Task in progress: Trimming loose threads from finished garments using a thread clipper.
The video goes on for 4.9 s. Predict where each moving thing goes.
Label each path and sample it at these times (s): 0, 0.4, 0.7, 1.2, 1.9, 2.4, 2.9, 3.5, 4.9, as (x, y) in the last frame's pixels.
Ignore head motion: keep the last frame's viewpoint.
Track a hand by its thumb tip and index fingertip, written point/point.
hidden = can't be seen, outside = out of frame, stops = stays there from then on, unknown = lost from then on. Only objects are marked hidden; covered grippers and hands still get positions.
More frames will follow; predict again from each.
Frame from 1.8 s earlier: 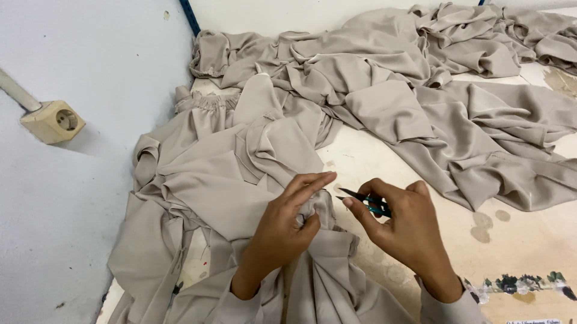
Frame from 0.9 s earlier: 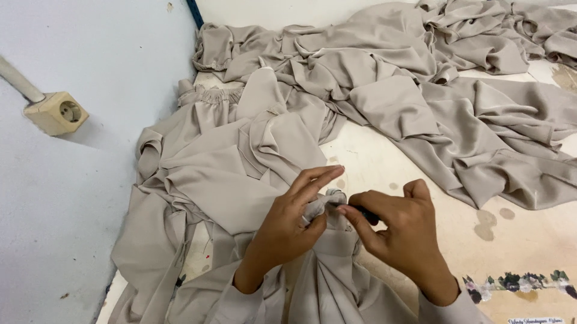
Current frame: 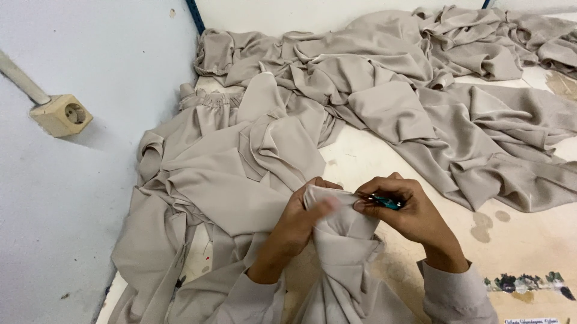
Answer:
black and teal thread clipper: (380, 201) (374, 195) (376, 195) (463, 176) (420, 183) (392, 198) (428, 178) (384, 198) (382, 199)
beige garment with elastic waistband: (343, 252) (341, 256) (341, 255) (385, 251) (358, 244) (334, 254) (336, 252) (334, 243) (351, 263)
left hand: (336, 199)/(327, 199) (343, 209)/(323, 202) (350, 222)/(326, 208) (357, 245)/(348, 233) (326, 196)/(333, 177) (332, 212)/(337, 176) (317, 215)/(300, 163) (307, 195)/(256, 154) (347, 197)/(350, 197)
right hand: (357, 209)/(355, 198) (355, 198)/(361, 186) (358, 197)/(360, 184) (453, 171)/(444, 159) (408, 185)/(404, 165) (363, 200)/(364, 198) (415, 168)/(409, 159) (355, 209)/(354, 194) (364, 196)/(364, 188)

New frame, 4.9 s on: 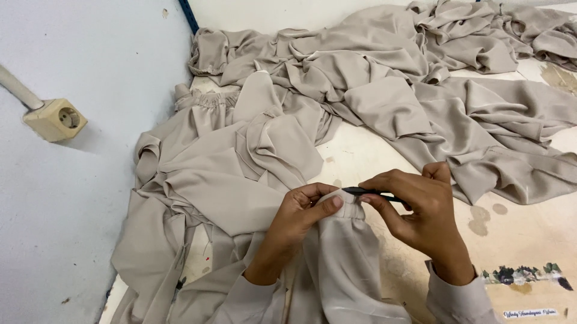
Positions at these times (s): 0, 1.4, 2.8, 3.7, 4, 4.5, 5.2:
black and teal thread clipper: (377, 194) (406, 210) (403, 222) (393, 238) (395, 230) (400, 223) (422, 224)
beige garment with elastic waistband: (348, 259) (360, 272) (353, 272) (354, 276) (352, 274) (348, 271) (356, 270)
left hand: (343, 193)/(346, 193) (362, 222)/(363, 205) (357, 209)/(362, 217) (360, 207)/(359, 217) (358, 206)/(363, 211) (348, 203)/(359, 202) (357, 243)/(345, 231)
right hand: (360, 192)/(359, 184) (381, 213)/(376, 215) (388, 219)/(396, 218) (385, 227)/(375, 217) (383, 230)/(378, 217) (385, 226)/(390, 217) (423, 230)/(407, 207)

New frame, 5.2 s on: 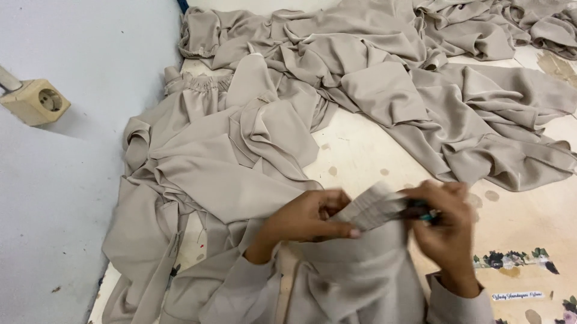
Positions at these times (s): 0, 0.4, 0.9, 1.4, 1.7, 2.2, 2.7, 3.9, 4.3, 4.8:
black and teal thread clipper: (420, 212) (445, 198) (426, 196) (384, 216) (394, 212) (395, 214) (391, 210) (384, 224) (383, 223) (382, 242)
beige garment with elastic waistband: (353, 259) (357, 247) (343, 261) (341, 264) (346, 266) (345, 268) (343, 271) (345, 278) (344, 282) (348, 273)
left hand: (355, 232)/(342, 220) (315, 173)/(317, 179) (336, 200)/(332, 185) (344, 203)/(339, 196) (344, 206)/(349, 196) (345, 209)/(350, 201) (351, 224)/(351, 202) (356, 259)/(338, 232) (357, 258)/(343, 234) (361, 217)/(366, 206)
right hand: (420, 218)/(405, 196) (431, 200)/(428, 187) (407, 203)/(416, 178) (372, 217)/(373, 212) (378, 219)/(382, 199) (380, 214)/(383, 205) (377, 211)/(379, 203) (371, 230)/(371, 215) (370, 227)/(371, 215) (398, 230)/(374, 212)

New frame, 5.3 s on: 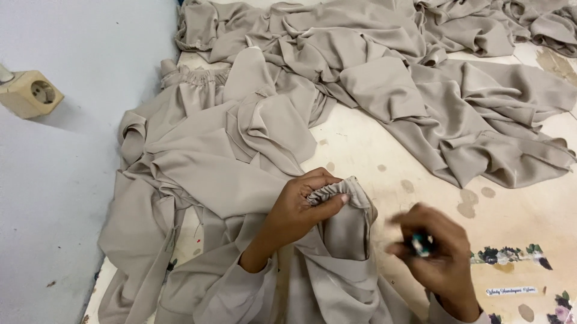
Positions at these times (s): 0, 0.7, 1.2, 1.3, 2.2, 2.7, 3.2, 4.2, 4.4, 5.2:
black and teal thread clipper: (420, 244) (406, 222) (392, 222) (402, 226) (370, 218) (365, 215) (359, 214) (408, 250) (398, 251) (396, 252)
beige garment with elastic waistband: (341, 265) (342, 267) (337, 268) (336, 267) (332, 265) stops
right hand: (388, 243)/(393, 228) (390, 218)/(393, 212) (380, 218)/(384, 217) (385, 221)/(389, 218) (367, 219)/(382, 211) (364, 216)/(378, 211) (362, 215)/(371, 213) (383, 237)/(381, 243) (383, 243)/(376, 245) (363, 229)/(370, 211)

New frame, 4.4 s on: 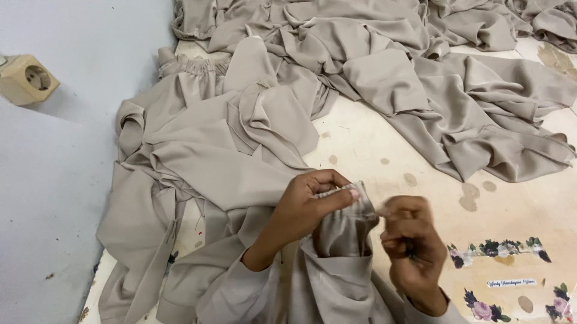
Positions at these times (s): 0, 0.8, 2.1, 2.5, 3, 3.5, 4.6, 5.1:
black and teal thread clipper: (408, 245) (407, 246) (407, 232) (403, 218) (404, 218) (396, 226) (388, 211) (426, 244)
left hand: (358, 193)/(357, 200) (353, 187)/(348, 193) (346, 210)/(339, 178) (340, 199)/(328, 172) (342, 204)/(339, 173) (343, 206)/(349, 174) (345, 187)/(338, 170) (335, 177)/(330, 167)
right hand: (392, 237)/(386, 239) (372, 222)/(380, 205) (390, 201)/(376, 203) (380, 213)/(392, 196) (378, 213)/(384, 195) (366, 211)/(367, 203) (372, 206)/(382, 203) (405, 233)/(388, 227)

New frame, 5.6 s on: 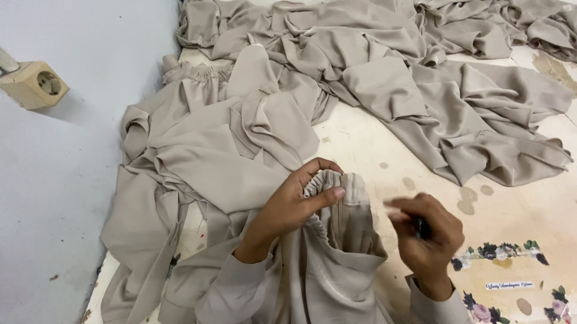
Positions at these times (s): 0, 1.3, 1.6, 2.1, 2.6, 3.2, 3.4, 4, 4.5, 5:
black and teal thread clipper: (421, 229) (388, 215) (374, 216) (431, 189) (450, 189) (403, 191) (398, 192) (410, 192) (420, 186) (475, 170)
beige garment with elastic waistband: (334, 256) (327, 260) (326, 260) (332, 247) (343, 251) (348, 261) (346, 260) (348, 259) (356, 254) (361, 237)
left hand: (343, 192)/(342, 179) (303, 178)/(304, 165) (305, 180)/(306, 166) (280, 165)/(282, 152) (288, 168)/(292, 158) (353, 219)/(348, 219) (337, 201)/(339, 208) (288, 159)/(299, 157) (331, 186)/(321, 148) (315, 195)/(324, 172)
right hand: (387, 209)/(389, 205) (358, 217)/(354, 210) (345, 218)/(343, 204) (406, 198)/(407, 192) (425, 191)/(423, 191) (379, 193)/(374, 194) (377, 194)/(373, 195) (387, 194)/(384, 195) (399, 189)/(399, 194) (447, 167)/(445, 161)

